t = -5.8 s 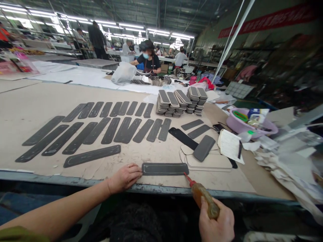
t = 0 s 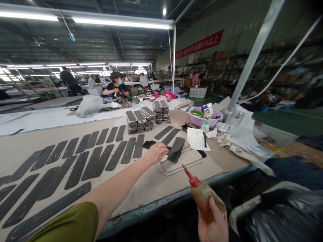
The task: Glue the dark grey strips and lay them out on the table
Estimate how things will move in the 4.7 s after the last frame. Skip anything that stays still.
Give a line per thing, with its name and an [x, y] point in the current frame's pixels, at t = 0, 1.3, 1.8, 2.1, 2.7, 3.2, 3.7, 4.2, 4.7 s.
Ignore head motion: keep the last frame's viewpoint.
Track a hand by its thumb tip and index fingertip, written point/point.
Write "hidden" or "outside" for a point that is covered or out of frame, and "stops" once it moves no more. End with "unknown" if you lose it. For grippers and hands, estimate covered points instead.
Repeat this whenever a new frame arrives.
glue bottle with red nozzle: hidden [150, 201] [175, 188] [162, 198] [140, 216] [172, 196] [149, 205] [167, 195] [176, 192]
dark grey strip: [176, 149] [142, 189] stops
left hand: [168, 153]/[168, 155] [115, 215]/[120, 213] [115, 213]/[121, 212] [115, 215]/[120, 213] [116, 214]/[120, 214] [116, 215]/[121, 213] [116, 214]/[121, 214] [116, 213]/[120, 214] [114, 213]/[117, 215]

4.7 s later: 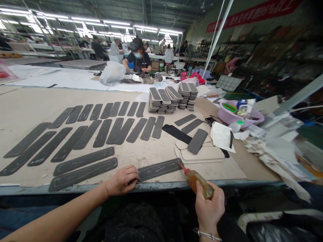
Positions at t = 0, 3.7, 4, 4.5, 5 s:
glue bottle with red nozzle: [198, 183] [204, 190] [217, 194] [224, 197] [218, 194]
left hand: [136, 180]/[138, 182] [104, 135]/[106, 136] [186, 150]/[185, 146] [197, 154]/[196, 151] [194, 148]/[193, 149]
right hand: [198, 182]/[206, 182] [212, 192]/[212, 188] [228, 198]/[225, 194] [236, 201]/[230, 195] [229, 197]/[224, 193]

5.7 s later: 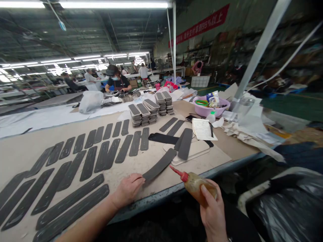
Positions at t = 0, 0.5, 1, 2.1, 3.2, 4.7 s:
glue bottle with red nozzle: [198, 188] [159, 195] [164, 191] [166, 192] [185, 187] [194, 183]
dark grey strip: [159, 166] [157, 177] [157, 178] [155, 179] [155, 176] [157, 179]
left hand: [142, 183]/[145, 181] [136, 199]/[140, 197] [135, 199]/[140, 197] [135, 200]/[139, 199] [135, 199]/[140, 198] [135, 197]/[139, 199]
right hand: [205, 186]/[208, 182] [162, 197]/[165, 191] [167, 192]/[169, 188] [167, 193]/[173, 187] [186, 187]/[191, 184] [194, 181]/[201, 180]

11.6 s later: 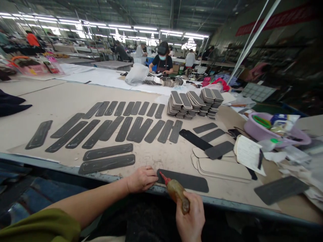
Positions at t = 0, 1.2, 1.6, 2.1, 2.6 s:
glue bottle with red nozzle: [177, 193] [188, 198] [182, 199] [210, 211] [211, 209]
right hand: [182, 196]/[184, 195] [190, 200]/[197, 199] [184, 200]/[189, 199] [214, 212]/[220, 213] [213, 211]/[220, 212]

